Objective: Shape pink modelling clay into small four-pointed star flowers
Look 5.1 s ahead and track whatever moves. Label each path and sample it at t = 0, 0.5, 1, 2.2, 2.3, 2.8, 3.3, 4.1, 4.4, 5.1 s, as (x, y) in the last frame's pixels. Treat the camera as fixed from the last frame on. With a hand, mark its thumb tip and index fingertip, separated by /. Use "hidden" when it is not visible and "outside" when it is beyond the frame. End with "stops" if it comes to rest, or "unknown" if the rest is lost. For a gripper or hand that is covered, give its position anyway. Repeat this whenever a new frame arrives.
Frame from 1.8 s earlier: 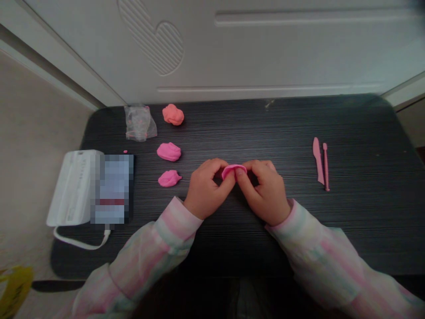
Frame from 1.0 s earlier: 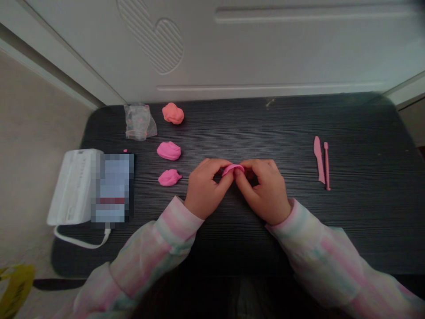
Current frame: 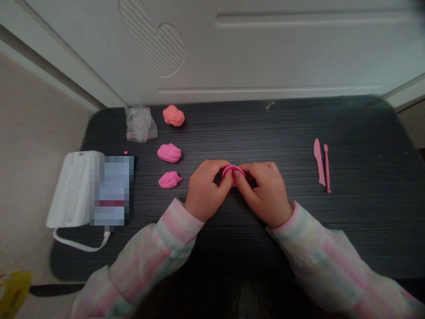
left hand: (231, 172)/(233, 170) (227, 170)/(232, 171) (222, 172)/(228, 164) (227, 170)/(231, 174) stops

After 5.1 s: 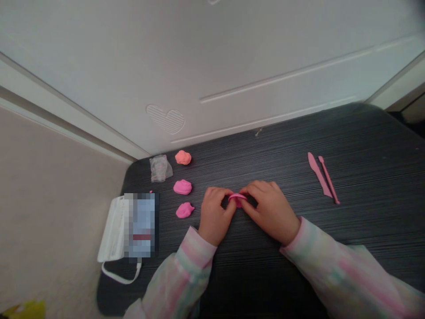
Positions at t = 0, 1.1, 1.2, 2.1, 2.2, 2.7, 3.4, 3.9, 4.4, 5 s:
flattened pink clay disc: (238, 199) (239, 197) (239, 197) (237, 197) (238, 196) (238, 196) (233, 191) (236, 195) (239, 200) (239, 203)
left hand: (233, 198)/(236, 199) (235, 199)/(236, 191) (235, 198)/(237, 194) (232, 198)/(229, 185) (233, 198)/(228, 183) (234, 196)/(231, 181) (230, 192)/(226, 179) (233, 195)/(233, 188) (236, 196)/(236, 196) (236, 197)/(237, 197)
right hand: (240, 199)/(241, 199) (241, 198)/(244, 202) (241, 198)/(244, 202) (241, 199)/(244, 204) (241, 199)/(244, 204) (240, 198)/(244, 202) (235, 191)/(237, 193) (239, 194)/(241, 196) stops

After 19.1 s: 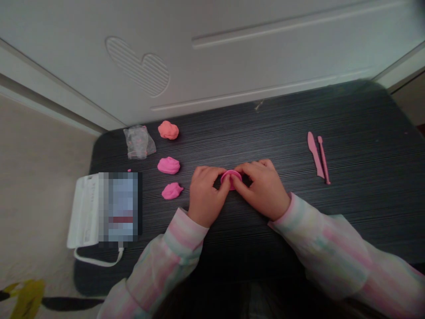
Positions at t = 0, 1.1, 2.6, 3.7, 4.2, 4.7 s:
left hand: (229, 177)/(230, 175) (230, 175)/(231, 173) (223, 178)/(219, 185) (230, 178)/(230, 175) (230, 178)/(230, 175) (221, 175)/(223, 166)

